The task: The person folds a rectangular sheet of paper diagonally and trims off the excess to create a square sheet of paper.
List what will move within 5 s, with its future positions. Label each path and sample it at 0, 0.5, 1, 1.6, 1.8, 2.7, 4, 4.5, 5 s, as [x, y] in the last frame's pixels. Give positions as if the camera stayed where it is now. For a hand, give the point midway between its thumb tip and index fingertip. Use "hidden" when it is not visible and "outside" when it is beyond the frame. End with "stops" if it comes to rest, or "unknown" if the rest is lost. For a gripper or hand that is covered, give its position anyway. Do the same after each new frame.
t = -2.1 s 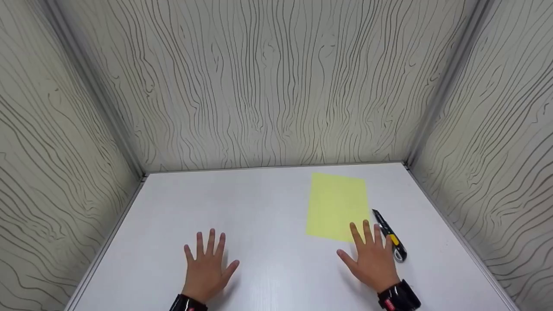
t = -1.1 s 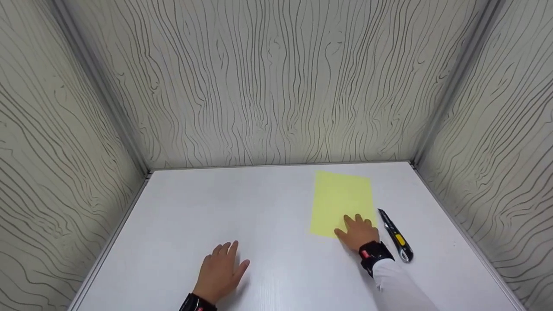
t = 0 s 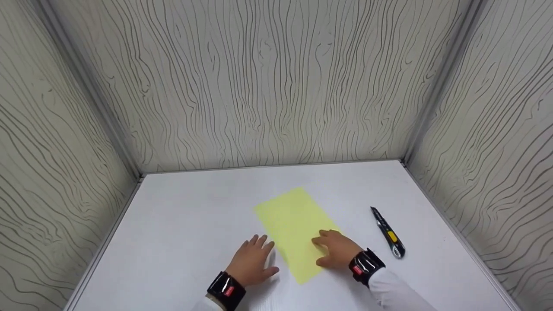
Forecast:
yellow sheet of paper: [299, 230] [292, 243] [290, 248] [288, 247] [289, 247] [287, 248] [282, 246] [279, 243] [278, 242]
left hand: [282, 263] [293, 269] [295, 275] [293, 278] [293, 278] [292, 276] [276, 279] [278, 277] [278, 275]
right hand: [323, 259] [319, 276] [317, 280] [311, 280] [311, 280] [311, 278] [312, 272] [324, 263] [328, 265]

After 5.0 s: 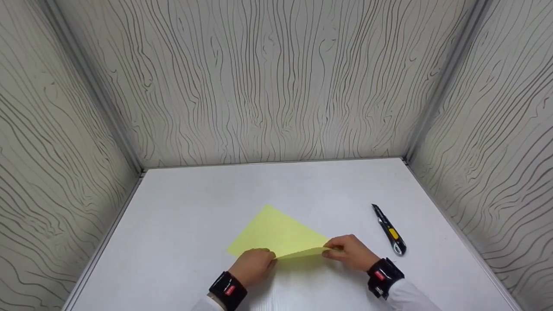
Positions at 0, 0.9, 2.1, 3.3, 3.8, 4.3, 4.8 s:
left hand: [279, 271] [285, 243] [299, 260] [300, 264] stops
right hand: [329, 261] [329, 245] [324, 243] [304, 266] stops

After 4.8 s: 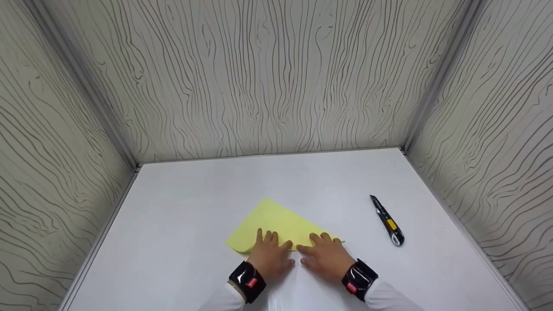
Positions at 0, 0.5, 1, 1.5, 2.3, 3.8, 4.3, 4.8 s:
left hand: [299, 259] [301, 265] [305, 267] [305, 268] [306, 269] [299, 268] [299, 269] [295, 273]
right hand: [305, 261] [305, 259] [309, 263] [318, 264] stops

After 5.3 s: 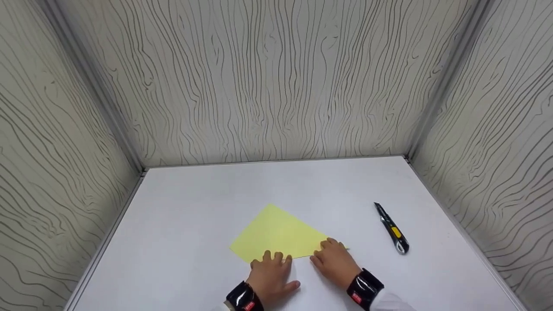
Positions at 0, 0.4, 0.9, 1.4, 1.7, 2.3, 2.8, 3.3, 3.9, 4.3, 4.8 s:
left hand: [301, 278] [301, 278] [301, 277] [291, 257] [291, 265] [297, 252] [288, 254] [281, 256] [279, 259] [276, 271] [288, 278]
right hand: [320, 265] [316, 260] [313, 251] [312, 250] [310, 251] [309, 251] [315, 251] [324, 250] [323, 259] [320, 271] [332, 273]

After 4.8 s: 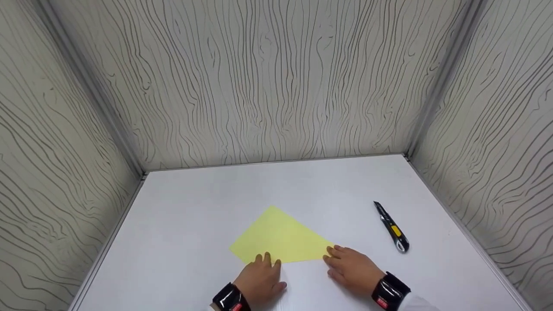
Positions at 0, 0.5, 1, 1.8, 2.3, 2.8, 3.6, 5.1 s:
yellow sheet of paper: [281, 238] [281, 238] [282, 238] [294, 237] [301, 243] [302, 244] stops
left hand: [288, 279] [289, 283] [290, 283] [301, 262] [305, 266] [307, 268] [308, 269] [286, 240]
right hand: [332, 273] [338, 273] [341, 275] [341, 296] [330, 287] [319, 251] [320, 249] [319, 238]

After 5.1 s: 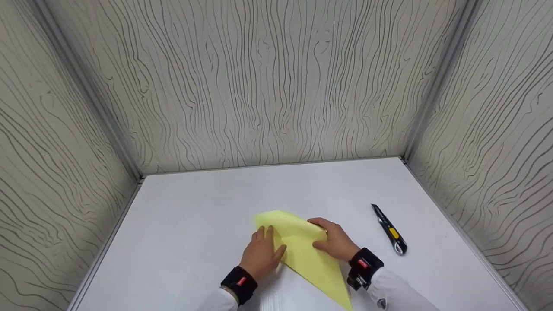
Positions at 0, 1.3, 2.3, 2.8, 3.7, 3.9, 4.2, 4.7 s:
yellow sheet of paper: [304, 249] [308, 237] [307, 240] [309, 243] [307, 245] [307, 244] [308, 246] [313, 253]
left hand: [284, 244] [288, 239] [287, 243] [281, 249] stops
right hand: [318, 241] [333, 225] [328, 241] stops

